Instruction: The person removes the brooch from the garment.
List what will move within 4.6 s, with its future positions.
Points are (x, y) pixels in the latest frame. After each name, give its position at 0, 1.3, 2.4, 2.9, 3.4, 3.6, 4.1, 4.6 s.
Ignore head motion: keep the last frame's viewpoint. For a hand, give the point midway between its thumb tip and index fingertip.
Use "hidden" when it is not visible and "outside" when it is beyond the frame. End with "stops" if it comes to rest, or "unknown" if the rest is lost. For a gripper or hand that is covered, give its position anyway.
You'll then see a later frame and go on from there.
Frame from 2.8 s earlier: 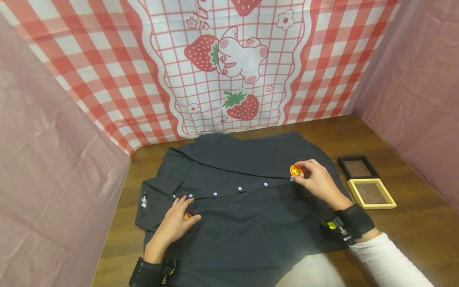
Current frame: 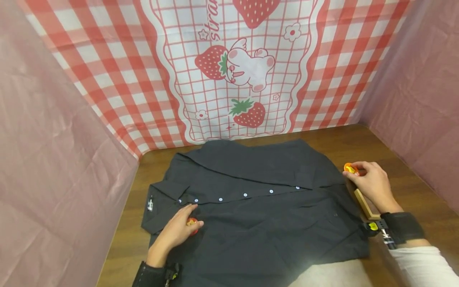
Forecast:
round orange badge: (351, 169) (361, 172) (366, 178) (361, 180) (361, 178) stops
right hand: (350, 169) (361, 172) (368, 179) (366, 184) unknown

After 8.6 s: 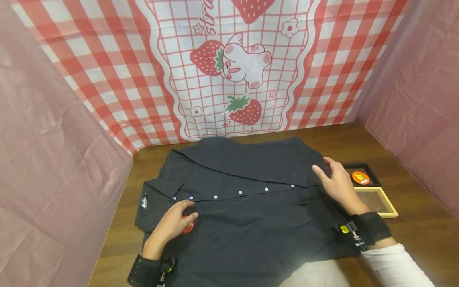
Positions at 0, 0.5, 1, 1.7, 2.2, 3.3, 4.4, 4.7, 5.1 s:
right hand: (323, 162) (316, 163) (310, 163) (298, 166) (287, 165) (264, 169) (248, 179) (244, 181) (235, 183)

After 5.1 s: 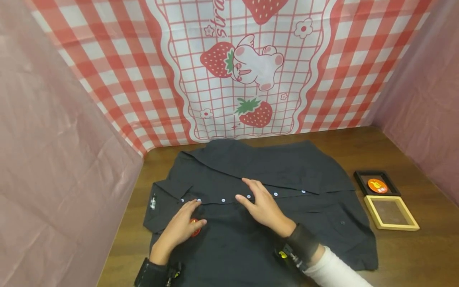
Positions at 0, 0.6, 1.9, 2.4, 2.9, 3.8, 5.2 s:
left hand: (208, 210) (207, 212) (205, 219) (204, 220) (203, 221) (201, 223) (199, 227)
right hand: (243, 187) (236, 194) (220, 211) (215, 213) (213, 216) (205, 224) (203, 227)

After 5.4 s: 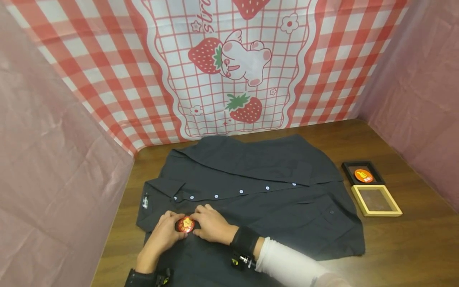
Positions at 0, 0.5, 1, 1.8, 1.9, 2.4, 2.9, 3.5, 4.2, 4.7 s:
round red badge: (186, 225) (186, 225) (186, 225) (187, 223) (187, 223) (187, 219) stops

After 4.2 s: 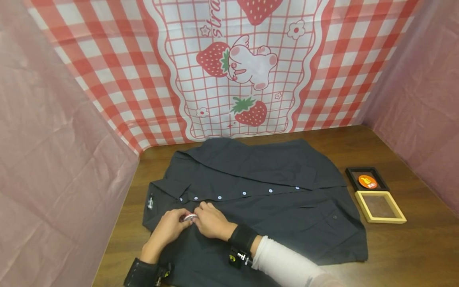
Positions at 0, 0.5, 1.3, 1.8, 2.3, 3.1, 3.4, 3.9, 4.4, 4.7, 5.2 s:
left hand: (196, 220) (196, 217) (193, 216) (193, 216) (194, 215) (193, 215) (193, 215) (192, 209) stops

